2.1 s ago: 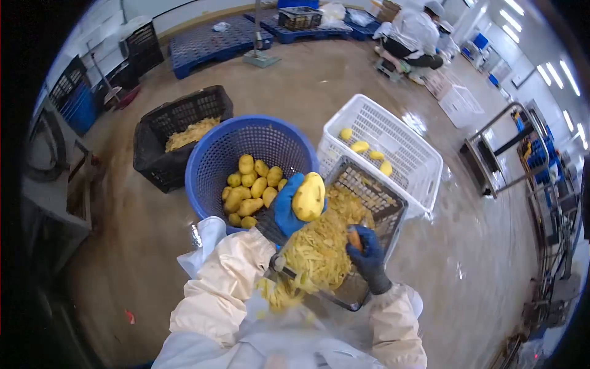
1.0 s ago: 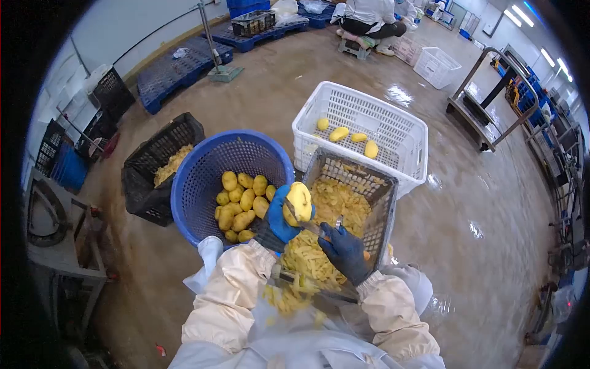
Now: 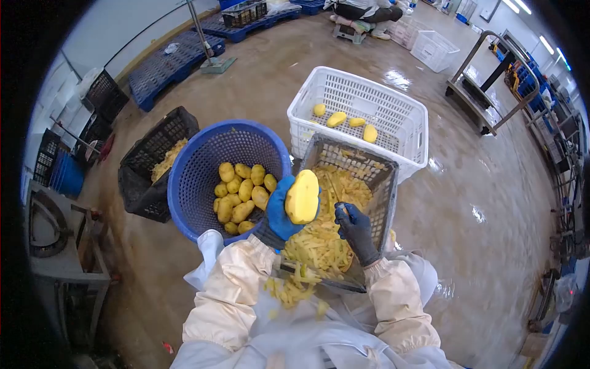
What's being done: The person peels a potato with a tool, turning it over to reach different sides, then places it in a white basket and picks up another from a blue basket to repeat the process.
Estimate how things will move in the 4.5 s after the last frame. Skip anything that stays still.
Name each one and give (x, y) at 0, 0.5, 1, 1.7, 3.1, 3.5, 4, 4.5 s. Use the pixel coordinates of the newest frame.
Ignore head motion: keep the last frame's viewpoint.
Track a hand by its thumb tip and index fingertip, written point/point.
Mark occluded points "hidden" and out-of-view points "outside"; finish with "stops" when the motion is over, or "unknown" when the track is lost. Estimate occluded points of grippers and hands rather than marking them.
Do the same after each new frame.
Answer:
large peeled potato: (302, 196) (300, 197) (300, 201) (297, 203) (306, 206) (302, 202) (286, 195) (268, 202)
wooden-handled knife: (340, 205) (325, 219) (324, 217) (358, 202) (395, 164) (411, 170) stops
left hand: (287, 177)/(309, 177) (283, 179)/(305, 178) (283, 181)/(305, 179) (282, 180)/(306, 181) (295, 185)/(312, 188) (290, 183)/(305, 184) (273, 180)/(288, 177) (253, 192)/(263, 185)
right hand: (338, 211)/(338, 208) (327, 227)/(331, 210) (326, 228)/(330, 211) (356, 207)/(356, 207) (405, 148)/(408, 152) (411, 154)/(414, 149) (405, 194)/(407, 183) (345, 207)/(348, 208)

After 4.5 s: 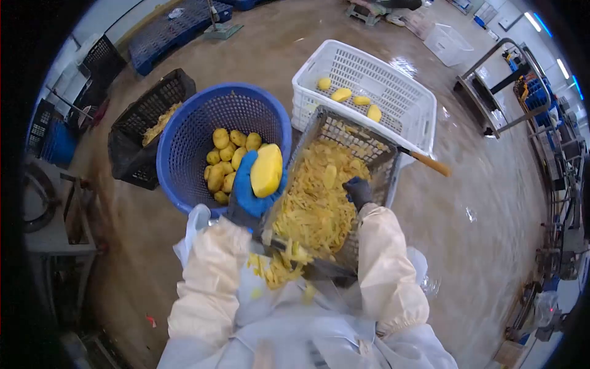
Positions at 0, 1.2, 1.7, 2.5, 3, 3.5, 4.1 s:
large peeled potato: (266, 171) (205, 215) (154, 292) (226, 194) (529, 146) (527, 126) (518, 95)
potato slice: (330, 176) (352, 286) (406, 283) (477, 253) (541, 275) (560, 231) (557, 158)
left hand: (250, 157)/(262, 152) (191, 194)/(218, 198) (133, 248)/(174, 261) (216, 147)/(262, 185) (517, 102)/(515, 139) (520, 105)/(524, 127) (508, 77)/(514, 96)
right hand: (343, 185)/(346, 187) (350, 286)/(346, 282) (397, 272)/(395, 266) (463, 263)/(463, 259) (534, 277)/(531, 274) (555, 233)/(551, 233) (554, 162)/(554, 164)

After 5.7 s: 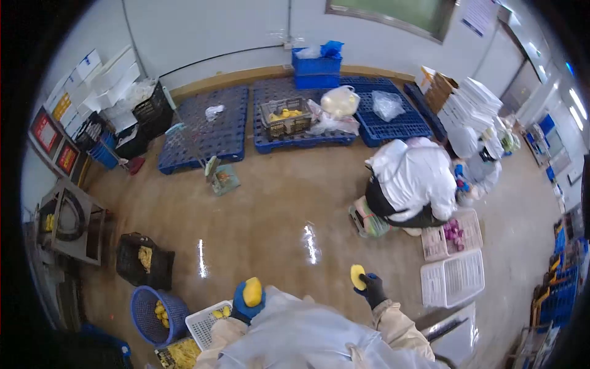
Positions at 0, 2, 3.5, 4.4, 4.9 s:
large peeled potato: (253, 292) (239, 154) (311, 286) outside outside
plastic-lined black crate of potato pieces: (286, 117) (288, 118) (212, 278) stops
left hand: (242, 282)/(252, 282) (230, 153)/(239, 157) (310, 301)/(306, 292) outside outside
right hand: (362, 276)/(362, 277) (287, 129)/(291, 129) (218, 243)/(222, 237) (252, 294)/(254, 291) outside

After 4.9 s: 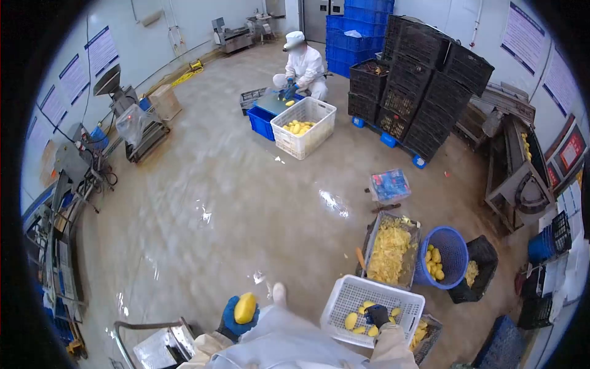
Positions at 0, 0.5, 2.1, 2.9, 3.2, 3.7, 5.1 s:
large peeled potato: (245, 308) (270, 208) (420, 153) (444, 188) (453, 187) (428, 236) (418, 242)
small metal peeler: (363, 311) (363, 300) (386, 246) (427, 206) (417, 207) (405, 229) (412, 243)
left hand: (236, 297)/(250, 299) (268, 195)/(279, 204) (425, 149)/(425, 159) (446, 190)/(444, 193) (457, 190)/(453, 192) (434, 241)/(423, 246) (422, 243)/(415, 248)
right hand: (365, 312)/(365, 313) (366, 293)/(365, 295) (392, 251)/(390, 250) (427, 208)/(426, 207) (416, 207)/(416, 207) (402, 230)/(402, 230) (412, 245)/(411, 247)

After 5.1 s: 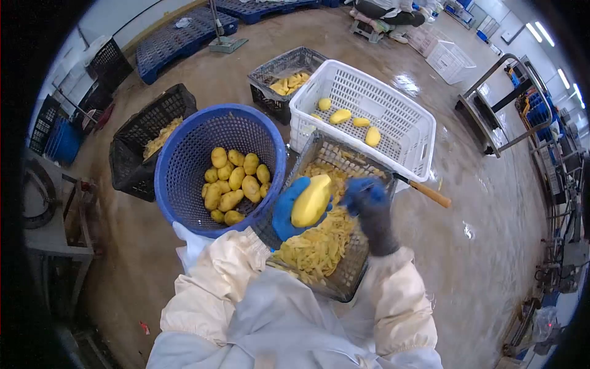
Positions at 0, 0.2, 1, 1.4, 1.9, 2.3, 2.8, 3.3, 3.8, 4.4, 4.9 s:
large peeled potato: (312, 200) (319, 209) (305, 231) (314, 230) (301, 213) (294, 205) (295, 214) (288, 204) (291, 205) (306, 222) (302, 223)
small metal peeler: (347, 196) (354, 200) (365, 189) (364, 191) (290, 236) (284, 236) (333, 202) (346, 197) (324, 213) (345, 202) (337, 202)
left hand: (309, 191)/(326, 188) (318, 201)/(329, 194) (299, 209)/(319, 212) (317, 240)/(323, 207) (296, 217)/(305, 202) (285, 198)/(303, 196) (290, 197)/(303, 196) (283, 192)/(290, 187) (282, 188)/(306, 192) (303, 219)/(320, 206) (295, 202)/(319, 203)
right hand: (353, 188)/(351, 187) (356, 193)/(355, 193) (366, 171)/(362, 171) (367, 186)/(361, 186) (308, 228)/(310, 223) (309, 226)/(310, 220) (332, 194)/(333, 195) (347, 189)/(347, 186) (335, 198)/(331, 197) (356, 190)/(350, 190) (342, 192)/(339, 193)

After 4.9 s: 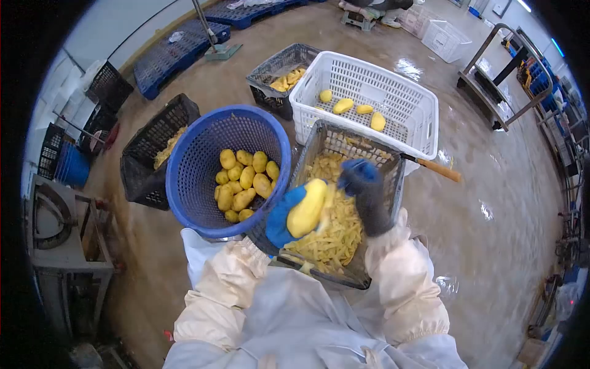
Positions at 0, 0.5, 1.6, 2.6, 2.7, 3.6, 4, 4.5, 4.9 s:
large peeled potato: (307, 208) (307, 206) (309, 206) (295, 194) (299, 197) (303, 205) (297, 199) (302, 202) (300, 190)
small metal peeler: (340, 183) (341, 183) (349, 173) (304, 200) (294, 217) (323, 189) (369, 172) (353, 185) (341, 187)
left hand: (298, 186)/(323, 186) (299, 191)/(319, 187) (305, 206)/(319, 178) (278, 173)/(307, 172) (281, 177)/(306, 176) (293, 183)/(317, 181) (287, 178)/(312, 179) (294, 180)/(317, 179) (284, 170)/(299, 167)
right hand: (344, 172)/(341, 173) (346, 173)/(345, 175) (366, 163)/(361, 163) (325, 194)/(325, 190) (314, 205)/(316, 201) (337, 179)/(336, 182) (374, 159)/(371, 161) (362, 165)/(357, 166) (352, 172)/(346, 174)

